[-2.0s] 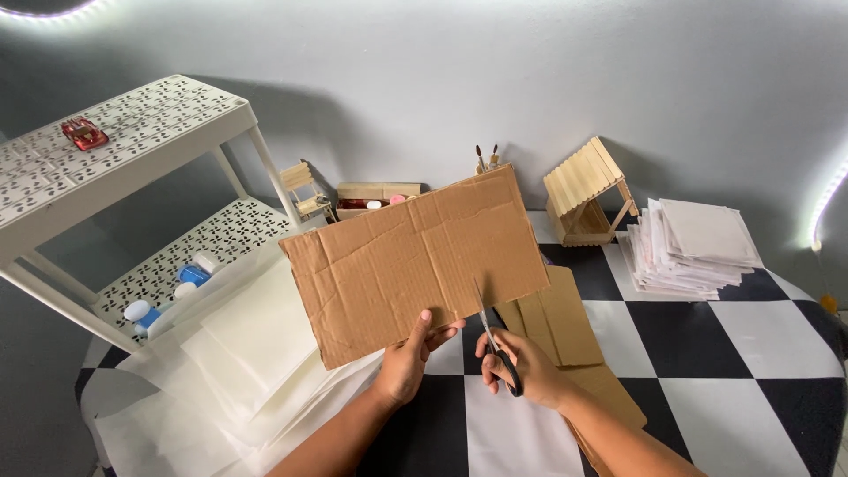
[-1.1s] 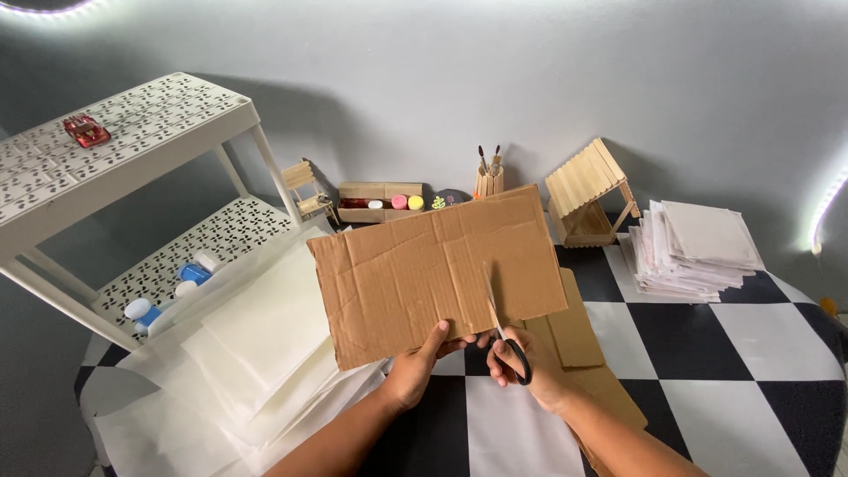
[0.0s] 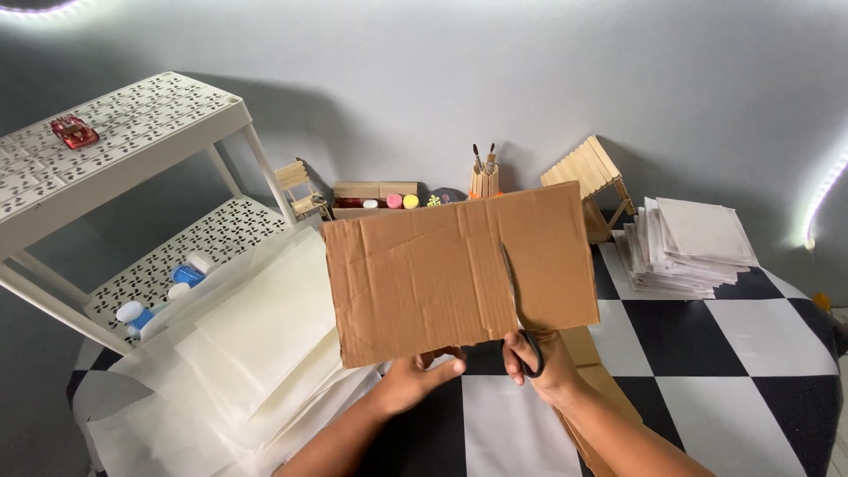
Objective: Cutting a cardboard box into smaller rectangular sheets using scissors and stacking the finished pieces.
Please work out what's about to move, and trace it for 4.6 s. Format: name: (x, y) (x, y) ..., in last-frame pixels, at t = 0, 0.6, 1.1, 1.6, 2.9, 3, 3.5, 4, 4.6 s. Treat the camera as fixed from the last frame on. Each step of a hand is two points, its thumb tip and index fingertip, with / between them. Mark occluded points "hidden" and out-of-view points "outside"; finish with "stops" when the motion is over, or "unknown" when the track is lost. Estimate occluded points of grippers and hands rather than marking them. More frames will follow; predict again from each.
black-handled scissors: (521, 331) (532, 322) (545, 330) (554, 329) (535, 322) (533, 322) (541, 317) (535, 309) (512, 322)
creased brown cardboard sheet: (460, 274) (460, 275) (403, 241) (449, 280) (464, 299) (464, 298) (467, 316) (454, 325) (387, 255)
left hand: (463, 364)/(462, 353) (390, 287)/(376, 282) (350, 271)/(337, 267) (400, 294)/(398, 291) (412, 302)/(399, 292) (412, 302)/(398, 292) (420, 315)/(409, 300) (423, 319)/(411, 302) (358, 268)/(343, 264)
right hand: (503, 332)/(519, 361) (519, 318)/(524, 351) (571, 343)/(520, 344) (568, 332)/(551, 354) (513, 319)/(523, 329) (512, 321)/(519, 330) (520, 310)/(524, 327) (526, 305)/(529, 326) (507, 323)/(495, 328)

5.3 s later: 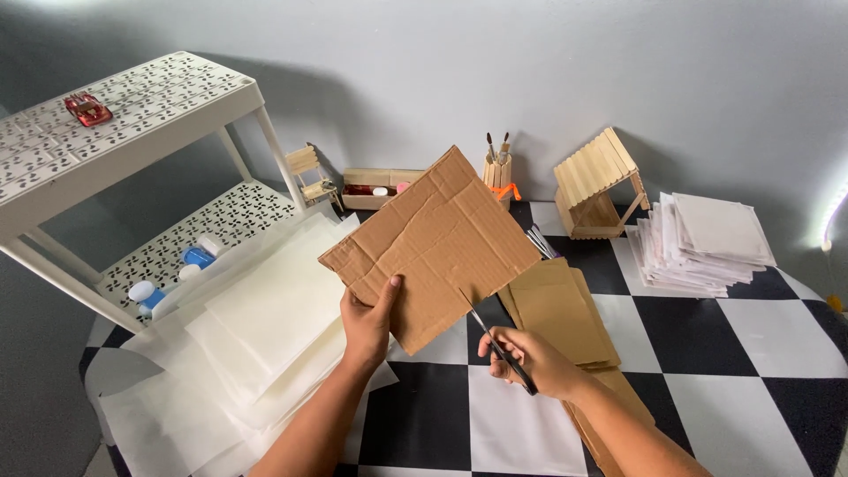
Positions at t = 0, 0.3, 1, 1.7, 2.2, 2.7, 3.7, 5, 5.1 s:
black-handled scissors: (494, 344) (494, 340) (494, 332) (497, 339) (505, 339) (512, 357) (557, 288) (493, 339) (493, 334)
creased brown cardboard sheet: (431, 249) (439, 256) (446, 264) (457, 273) (481, 289) (467, 337) (448, 273) (462, 243) (461, 241)
left hand: (396, 277)/(389, 268) (408, 281)/(400, 270) (415, 287)/(408, 278) (425, 295)/(420, 284) (445, 307)/(442, 298) (419, 314)/(432, 306) (398, 283)/(391, 270) (443, 310)/(432, 290) (443, 310)/(434, 290)
right hand: (496, 368)/(485, 360) (495, 366)/(485, 358) (503, 363)/(483, 349) (491, 357)/(486, 357) (490, 348)/(495, 360) (518, 352)/(502, 357) (529, 294)/(531, 294) (482, 352)/(482, 353) (479, 351)/(491, 358)

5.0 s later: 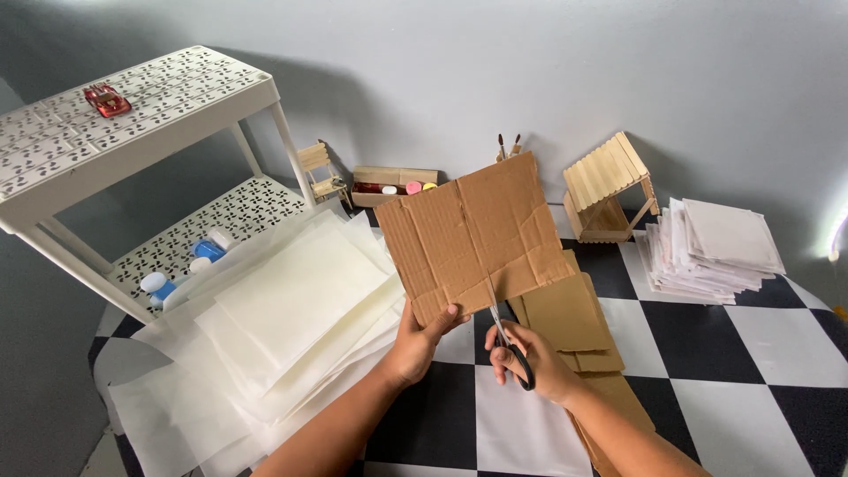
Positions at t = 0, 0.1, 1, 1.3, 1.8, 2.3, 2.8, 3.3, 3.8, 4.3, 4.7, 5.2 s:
black-handled scissors: (502, 337) (502, 331) (510, 326) (510, 332) (521, 332) (518, 330) (530, 320) (601, 270) (600, 265) (618, 265) (570, 278) (554, 283)
creased brown cardboard sheet: (473, 240) (471, 239) (481, 254) (440, 276) (452, 283) (452, 288) (426, 278) (501, 282) (532, 261) (506, 263) (484, 249) (313, 259)
small creased cardboard rectangle: hidden hidden hidden hidden hidden (497, 254) (497, 254) (547, 254) (556, 260) (550, 268) (528, 279) (239, 259)
left hand: (453, 307)/(442, 286) (453, 306)/(443, 287) (442, 301)/(434, 270) (418, 286)/(415, 282) (421, 282)/(418, 272) (415, 283)/(408, 281) (387, 277)/(381, 265) (459, 273)/(442, 250) (485, 268)/(469, 244) (478, 262)/(460, 243) (461, 250)/(426, 222) (313, 218)/(345, 196)
right hand: (491, 349)/(490, 351) (488, 348)/(499, 356) (492, 339)/(501, 348) (491, 343)/(502, 350) (501, 333)/(508, 342) (506, 326)/(502, 342) (544, 331)/(502, 332) (583, 289)/(601, 273) (585, 281)/(598, 266) (580, 280)/(598, 260) (544, 300)/(552, 276) (532, 302)/(542, 283)

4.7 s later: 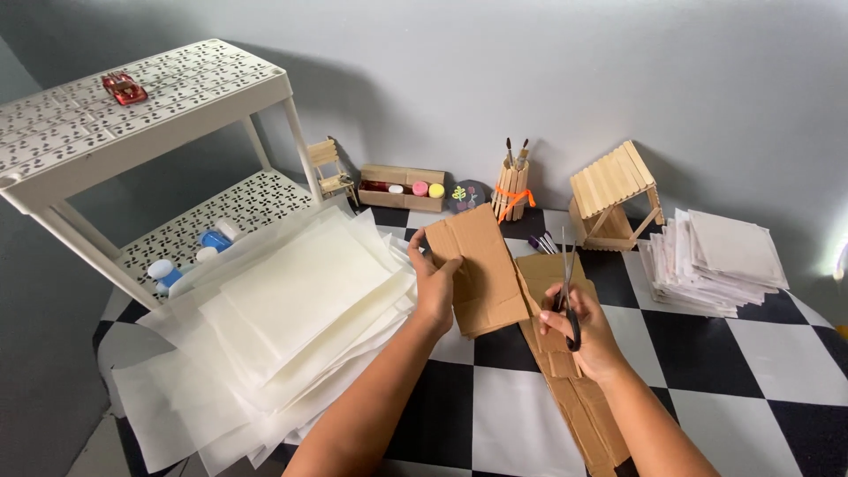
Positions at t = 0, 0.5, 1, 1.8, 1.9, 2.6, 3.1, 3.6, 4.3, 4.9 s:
black-handled scissors: (567, 295) (550, 300) (555, 286) (577, 289) (579, 289) (564, 297) (586, 295) (551, 303) (596, 285) (519, 321)
creased brown cardboard sheet: (477, 269) (305, 270) (302, 289) (255, 310) stops
plain rectangular cardboard piece: (549, 274) (549, 274) (549, 274) (551, 298) (543, 287) (340, 281) (301, 291) stops
small creased cardboard rectangle: (525, 294) (236, 261) (240, 297) hidden hidden hidden hidden hidden hidden hidden
cardboard piece with lengthwise fold: (562, 363) (562, 363) (562, 363) (562, 363) (562, 363) (562, 363) (536, 317) (318, 289) (327, 290) (327, 290)
long cardboard strip: (582, 409) (582, 409) (582, 409) (582, 409) (582, 409) (582, 409) (582, 409) (582, 409) (521, 303) (495, 215)
left hand: (458, 263)/(425, 232) (311, 224)/(344, 203) (324, 235)/(345, 215) (512, 318)/(500, 298) (505, 308)/(495, 281) (321, 260)/(320, 238) (483, 299)/(482, 269) (305, 319)/(281, 284) (437, 255)/(428, 246) (400, 247)/(397, 252)
right hand: (540, 316)/(549, 293) (528, 318)/(538, 299) (539, 309)/(554, 289) (566, 312)/(578, 290) (557, 309)/(570, 285) (550, 325)/(565, 300) (561, 306)/(572, 288) (544, 328)/(557, 305) (564, 298)/(584, 269) (504, 333)/(498, 326)

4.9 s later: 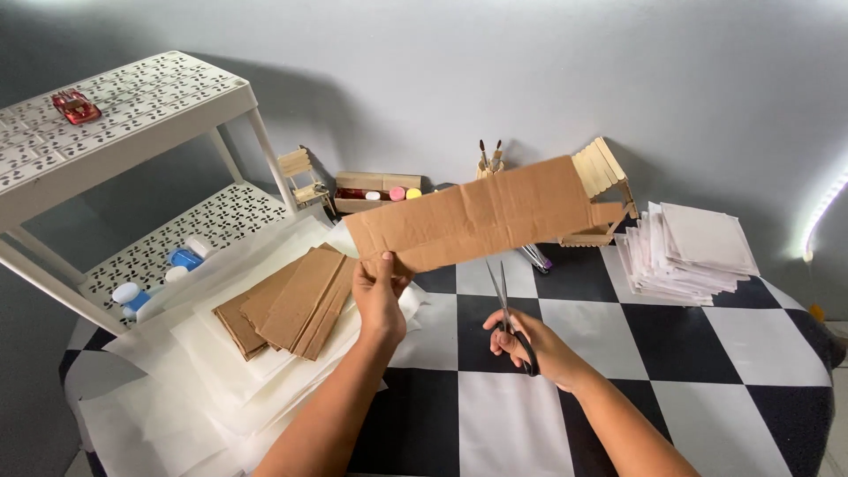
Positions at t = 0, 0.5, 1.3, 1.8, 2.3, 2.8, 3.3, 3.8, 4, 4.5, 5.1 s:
black-handled scissors: (507, 321) (515, 317) (524, 312) (526, 310) (533, 314) (489, 347) (583, 294) (580, 280) (580, 280) (533, 307) (533, 308)
long cardboard strip: (477, 219) (516, 249) (527, 264) (530, 264) (536, 277) (378, 226) (486, 295) (500, 316) (460, 271) (436, 253) (443, 260)
cardboard rectangle with tab: hidden hidden hidden hidden hidden (568, 329) (561, 336) (562, 339) (525, 278) (500, 247) (508, 256)
left hand: (386, 254)/(383, 259) (423, 268)/(418, 265) (435, 274)/(430, 271) (438, 278)/(431, 272) (445, 284)/(437, 275) (354, 259)/(340, 250) (456, 315)/(429, 264) (479, 322)/(456, 282) (437, 287)/(417, 255) (418, 271)/(394, 248) (423, 278)/(402, 253)
right hand: (493, 334)/(487, 327) (500, 326)/(495, 321) (508, 314)/(506, 319) (504, 320)/(505, 323) (510, 312)/(512, 339) (479, 375)/(470, 354) (566, 327)/(587, 297) (554, 305)/(566, 278) (550, 289)/(575, 270) (515, 316)/(514, 305) (512, 314)/(518, 316)

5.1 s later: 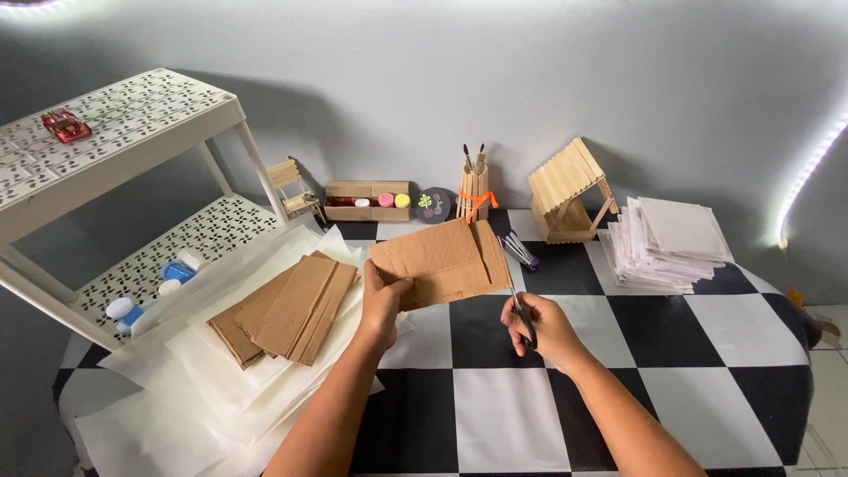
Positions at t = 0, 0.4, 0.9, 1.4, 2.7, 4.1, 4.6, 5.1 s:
black-handled scissors: (518, 306) (522, 290) (485, 300) (383, 260) (363, 242) stops
long cardboard strip: (428, 264) (310, 231) (266, 297) (243, 294) (257, 259) stops
cardboard rectangle with tab: (492, 257) (380, 223) (339, 276) (323, 268) (310, 258) stops
bunch of purple pens: (519, 250) (519, 250) (519, 250) (519, 250) (519, 250) (529, 233) stops
pile of translucent white sheets: (246, 370) (246, 370) (246, 370) (246, 370) (246, 370) (264, 349) (261, 358) (255, 370)
left hand: (410, 282)/(388, 259) (304, 264)/(235, 229) (321, 330)/(307, 289) (340, 327)/(336, 300) (262, 271)/(271, 257) (428, 316)/(409, 292) (369, 302)/(381, 307) (400, 295)/(390, 300)
right hand: (498, 313)/(504, 315) (526, 328)/(537, 284) (507, 316)/(508, 286) (402, 265)/(405, 259) (477, 271)/(470, 265) (487, 244)/(498, 229) (414, 252)/(410, 232) (496, 271)/(479, 262)

